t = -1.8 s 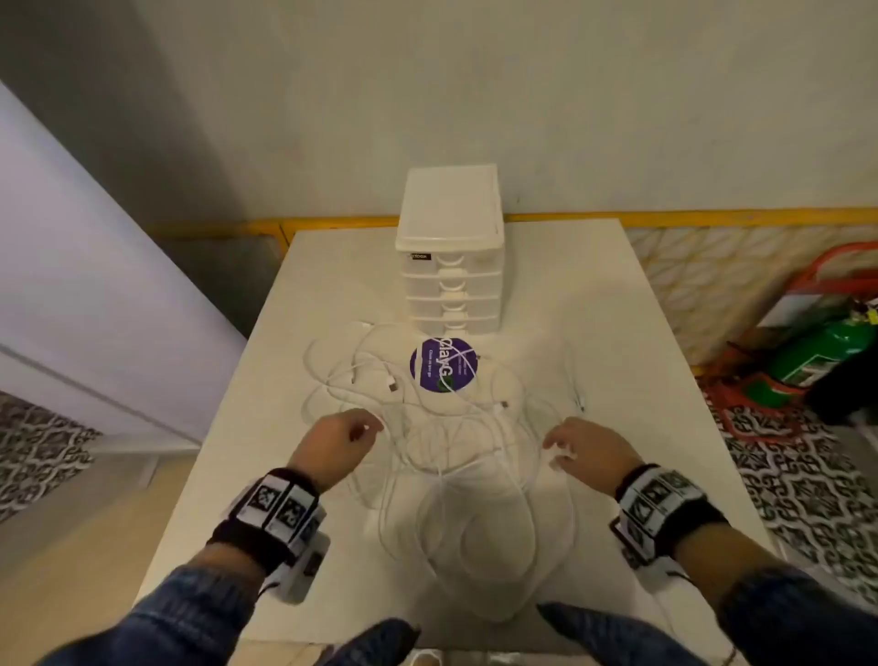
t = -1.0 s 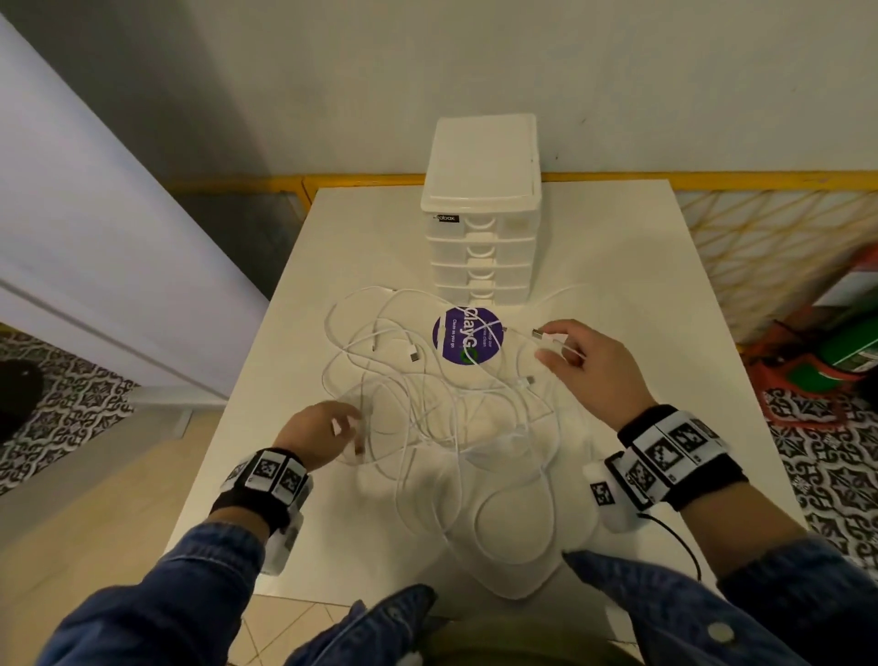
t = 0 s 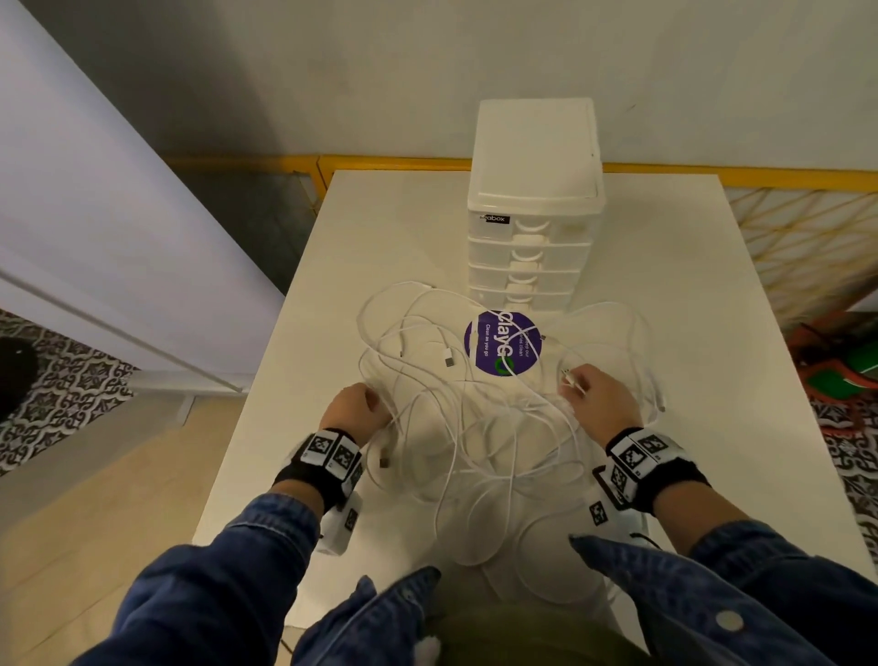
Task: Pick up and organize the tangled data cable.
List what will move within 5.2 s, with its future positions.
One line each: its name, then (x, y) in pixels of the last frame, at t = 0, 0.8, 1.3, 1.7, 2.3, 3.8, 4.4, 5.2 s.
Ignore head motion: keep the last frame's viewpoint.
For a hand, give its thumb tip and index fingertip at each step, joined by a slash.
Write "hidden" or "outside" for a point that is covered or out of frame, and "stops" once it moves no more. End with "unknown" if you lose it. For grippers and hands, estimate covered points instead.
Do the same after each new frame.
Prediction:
bunch of white data cables: (487, 419) (481, 418) (490, 414) (493, 423) (501, 422) (572, 469) (560, 417) (572, 429)
left hand: (384, 413)/(377, 412) (295, 329)/(285, 324) (395, 276)/(389, 286) (433, 327)/(443, 320) (437, 285)/(428, 302) (620, 272)/(619, 330) (409, 234)/(432, 267) (548, 321)/(512, 364)
right hand: (561, 388)/(568, 386) (572, 366)/(579, 362) (607, 269)/(604, 288) (603, 315)/(588, 300) (629, 278)/(616, 267) (526, 385)/(524, 370) (584, 304)/(572, 327) (608, 283)/(593, 300)

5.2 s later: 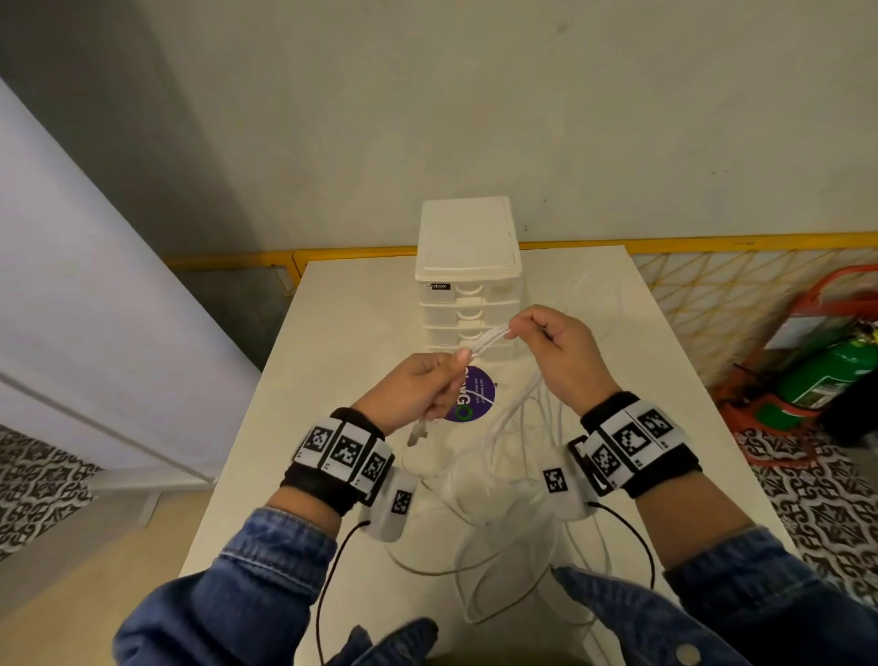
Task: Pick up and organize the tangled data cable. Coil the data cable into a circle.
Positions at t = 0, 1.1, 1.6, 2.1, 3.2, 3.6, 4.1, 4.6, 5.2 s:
bunch of white data cables: (505, 439) (469, 395) (515, 461) (496, 426) (459, 408) (484, 460) (478, 436) (466, 393) (491, 441)
left hand: (471, 351)/(449, 388) (333, 219)/(357, 225) (488, 356)/(458, 405) (364, 249)/(367, 284) (341, 225)/(389, 234) (438, 314)/(431, 344) (463, 297)/(458, 339) (355, 210)/(383, 233) (477, 333)/(466, 394)
right hand: (515, 321)/(506, 335) (460, 397)/(460, 399) (503, 357)/(503, 357) (523, 425)/(525, 384) (449, 409)/(446, 413) (463, 373)/(453, 369) (484, 334)/(469, 338) (456, 389)/(455, 410) (466, 366)/(473, 359)

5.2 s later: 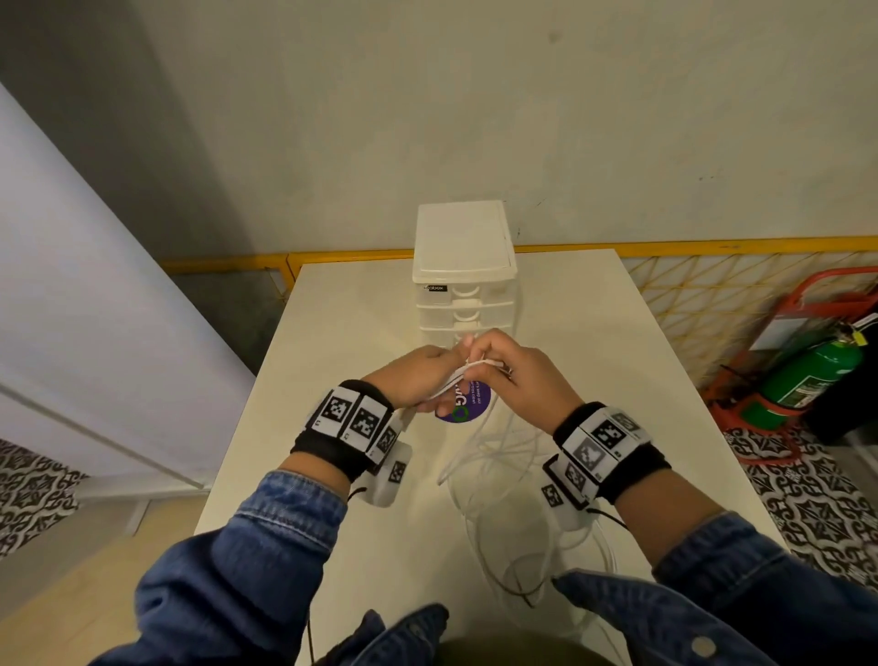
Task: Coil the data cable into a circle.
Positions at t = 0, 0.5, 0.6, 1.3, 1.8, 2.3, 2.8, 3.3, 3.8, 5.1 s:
bunch of white data cables: (491, 439) (501, 444) (497, 444) (468, 385) (447, 386) (477, 442) (477, 437) (474, 431) (464, 416) (487, 415)
left hand: (476, 333)/(465, 393) (455, 325)/(441, 371) (453, 317)/(450, 373) (376, 243)/(405, 268) (326, 262)/(356, 270) (445, 306)/(437, 342) (488, 364)/(450, 388) (465, 344)/(436, 381) (454, 305)/(438, 348) (355, 258)/(365, 292)
right hand: (466, 366)/(473, 359) (496, 361)/(489, 362) (495, 360)/(488, 366) (461, 385)/(461, 392) (450, 391)/(434, 384) (448, 353)/(436, 364) (454, 356)/(434, 336) (452, 355)/(434, 347) (463, 329)/(446, 302) (553, 386)/(539, 392)

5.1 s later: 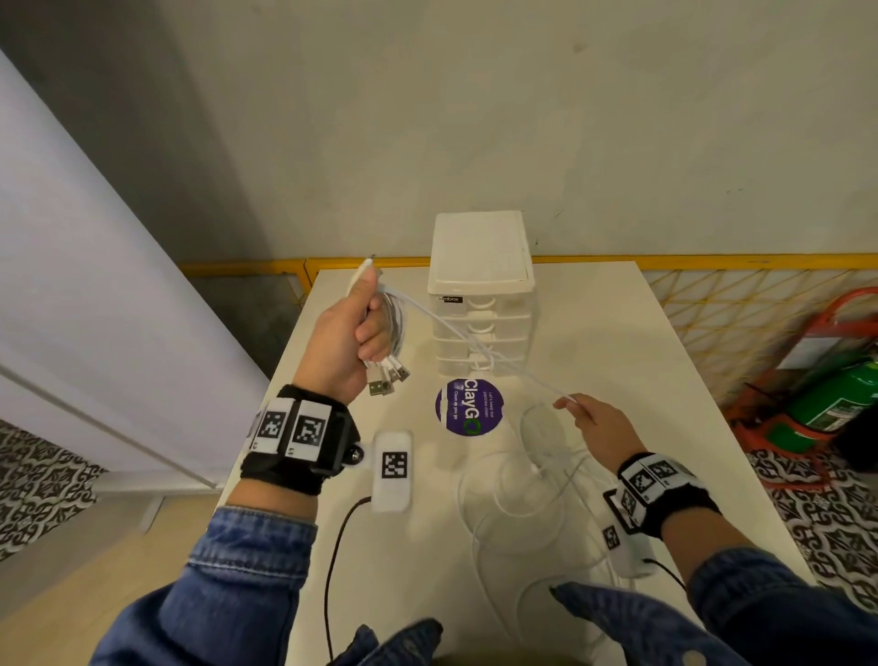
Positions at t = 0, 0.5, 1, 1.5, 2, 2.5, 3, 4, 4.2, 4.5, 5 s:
bunch of white data cables: (501, 433) (493, 421) (490, 428) (489, 440) (490, 441) (478, 440) (487, 441) (483, 428) stops
left hand: (371, 270)/(380, 305) (421, 300)/(423, 335) (450, 349)/(447, 381) (447, 337)/(444, 369) (411, 340)/(412, 364) (392, 314)/(397, 342) (425, 344)/(423, 372) (410, 310)/(415, 339) (471, 362)/(463, 386) (451, 341)/(448, 368) (373, 335)/(361, 370)
right hand: (569, 404)/(555, 409) (493, 393)/(476, 379) (496, 363)/(487, 342) (486, 392)/(499, 391) (528, 347)/(528, 329) (563, 365)/(530, 334) (484, 387)/(484, 371) (534, 345)/(510, 356) (485, 374)/(473, 343) (499, 387)/(521, 315) (538, 388)/(541, 366)

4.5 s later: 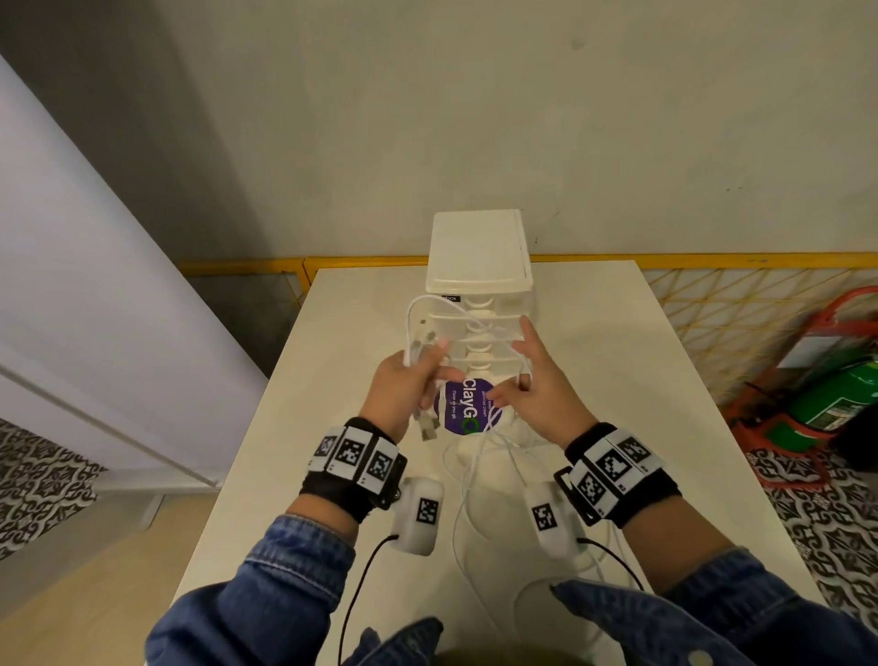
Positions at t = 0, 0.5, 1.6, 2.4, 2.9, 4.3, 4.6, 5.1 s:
bunch of white data cables: (483, 426) (479, 427) (470, 446) (462, 458) (463, 430) (454, 410) (454, 436) (450, 428)
left hand: (447, 340)/(445, 367) (370, 334)/(357, 369) (401, 363)/(405, 408) (424, 369)/(416, 424) (444, 417)/(427, 434) (420, 408)/(408, 423) (454, 392)/(437, 403) (424, 406)/(418, 420)
right hand: (496, 387)/(518, 315) (535, 387)/(538, 365) (567, 405)/(555, 364) (460, 424)/(457, 423) (531, 305)/(531, 293) (585, 327)/(571, 308) (449, 390)/(442, 387) (599, 319)/(588, 315)

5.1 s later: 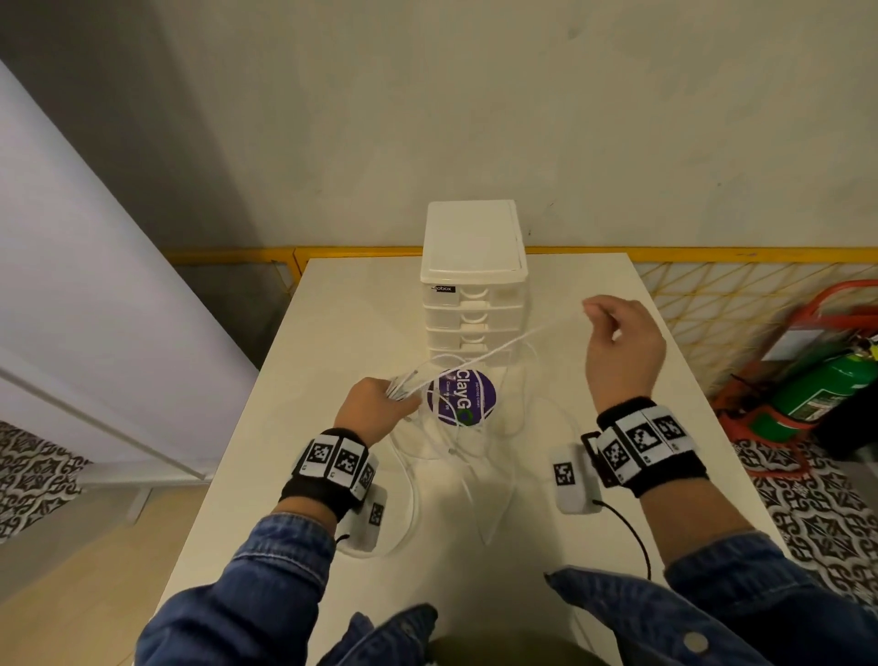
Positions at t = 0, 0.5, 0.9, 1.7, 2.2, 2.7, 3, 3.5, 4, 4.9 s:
bunch of white data cables: (446, 419) (454, 418) (457, 418) (461, 417) (458, 411) (457, 414) (463, 423) (461, 422) (460, 416) (473, 424)
left hand: (419, 397)/(413, 411) (457, 371)/(444, 385) (435, 397)/(419, 415) (459, 404)/(436, 416) (463, 368)/(441, 388) (425, 390)/(405, 409) (456, 383)/(434, 402) (439, 372)/(419, 393) (439, 387)/(412, 408) (473, 351)/(455, 384)
right hand: (595, 309)/(584, 305) (479, 348)/(469, 344) (581, 323)/(578, 300) (510, 329)/(513, 320) (510, 361)/(488, 332) (579, 320)/(572, 316) (500, 360)/(488, 339) (556, 346)/(549, 337) (552, 341)/(547, 325) (475, 384)/(473, 343)

